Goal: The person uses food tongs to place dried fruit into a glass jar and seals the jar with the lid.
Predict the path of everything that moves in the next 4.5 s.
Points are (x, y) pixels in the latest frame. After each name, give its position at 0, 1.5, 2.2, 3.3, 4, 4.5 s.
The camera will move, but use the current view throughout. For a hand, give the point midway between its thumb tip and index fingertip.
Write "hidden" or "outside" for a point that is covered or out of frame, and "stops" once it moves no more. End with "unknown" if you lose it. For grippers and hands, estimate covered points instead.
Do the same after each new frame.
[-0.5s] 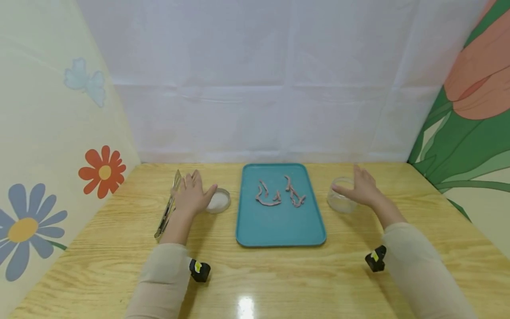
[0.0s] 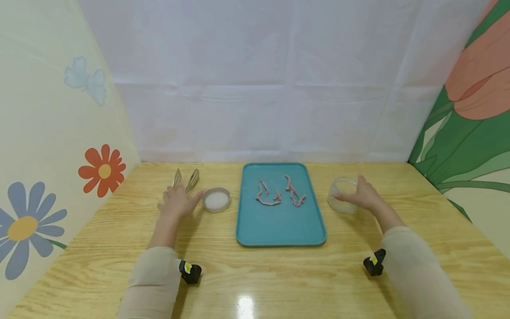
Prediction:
metal food tongs: (175, 204) (179, 193) (199, 184) (230, 201) (237, 205) (236, 206)
left hand: (182, 186) (167, 200) (191, 187) (221, 205) (225, 209) (226, 210)

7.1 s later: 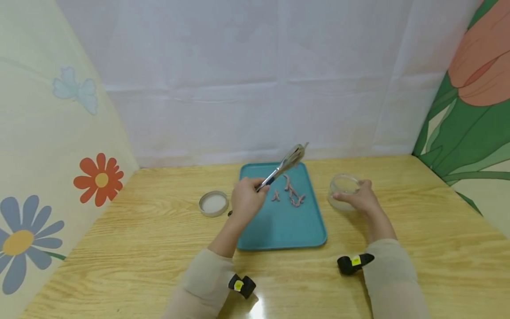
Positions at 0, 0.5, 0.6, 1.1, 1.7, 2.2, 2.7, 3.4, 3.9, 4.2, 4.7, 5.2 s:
metal food tongs: (269, 180) (284, 178) (288, 179) (306, 187) (315, 193) (316, 195) (316, 195) (314, 196) (315, 194) (312, 191) (291, 185) (265, 186)
long pink dried fruit strip: (298, 154) (317, 151) (320, 151) (338, 162) (344, 172) (346, 175) (346, 175) (345, 176) hidden hidden hidden hidden
left hand: (261, 184) (277, 182) (281, 182) (298, 191) (307, 197) (307, 198) (306, 199) (305, 200) (305, 198) (303, 195) (282, 191) (259, 190)

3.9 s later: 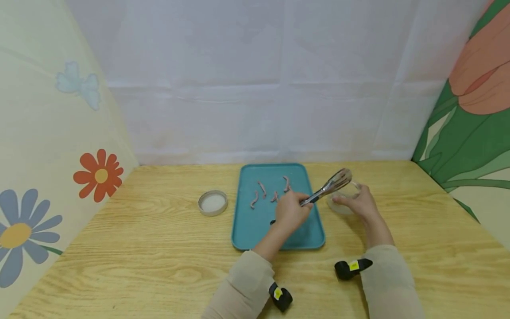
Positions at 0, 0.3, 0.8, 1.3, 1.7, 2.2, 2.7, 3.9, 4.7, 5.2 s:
metal food tongs: (314, 196) (311, 194) (291, 187) (265, 186) (246, 190) (228, 198) (224, 206) (224, 211) (223, 210) (221, 207)
left hand: (304, 200) (302, 197) (282, 192) (258, 191) (240, 192) (221, 202) (216, 213) (216, 216) (215, 216) (216, 212)

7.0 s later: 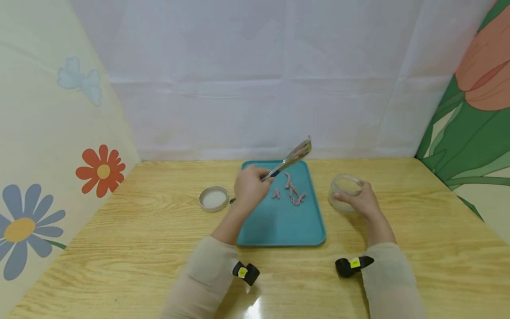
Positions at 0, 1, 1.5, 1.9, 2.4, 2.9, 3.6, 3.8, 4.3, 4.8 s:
metal food tongs: (273, 173) (309, 181) (315, 191) (316, 193) (317, 192) (316, 190) (309, 186) (302, 183) (279, 181) (255, 182)
wavy pink dried fruit strip: (306, 147) (344, 157) (349, 172) (348, 175) hidden hidden hidden hidden hidden hidden
left hand: (265, 176) (301, 185) (307, 193) (307, 196) (307, 195) (305, 193) (301, 190) (295, 186) (273, 182) (250, 184)

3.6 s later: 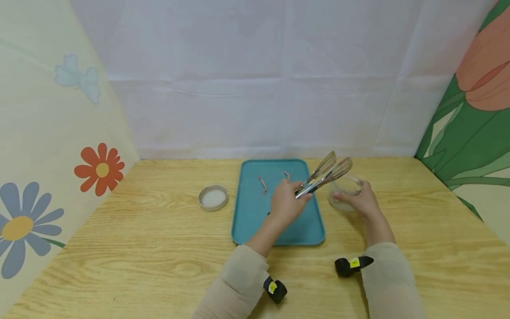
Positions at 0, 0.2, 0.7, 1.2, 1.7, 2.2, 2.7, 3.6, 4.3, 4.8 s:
metal food tongs: (308, 186) (302, 183) (279, 180) (254, 182) (246, 187) (241, 194) (241, 198) (241, 197) (240, 197) (246, 191)
short pink dried fruit strip: (263, 184) (263, 184) (263, 184) (263, 184) (263, 184) (263, 184) (263, 184) (262, 184) (263, 180) (271, 173)
left hand: (300, 190) (295, 186) (273, 182) (249, 184) (239, 190) (234, 196) (232, 202) (228, 205) (228, 205) (238, 196)

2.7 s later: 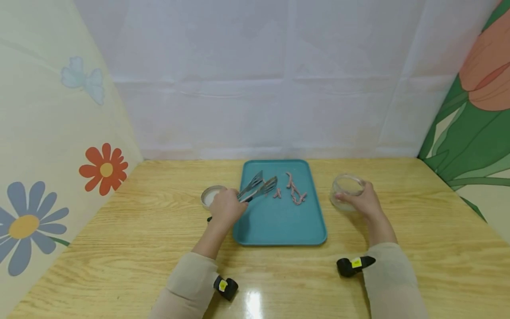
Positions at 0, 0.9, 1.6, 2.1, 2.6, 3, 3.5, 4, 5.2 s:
metal food tongs: (243, 198) (242, 197) (242, 197) (248, 191) (263, 184) (277, 181) (294, 179) (309, 182) (322, 195)
short pink dried fruit strip: (265, 185) (264, 183) (265, 180) (273, 172) (293, 160) (309, 156) (329, 154) (343, 155) (357, 170)
left hand: (234, 201) (230, 204) (230, 205) (240, 196) (256, 188) (269, 184) (287, 183) (300, 185) (313, 197)

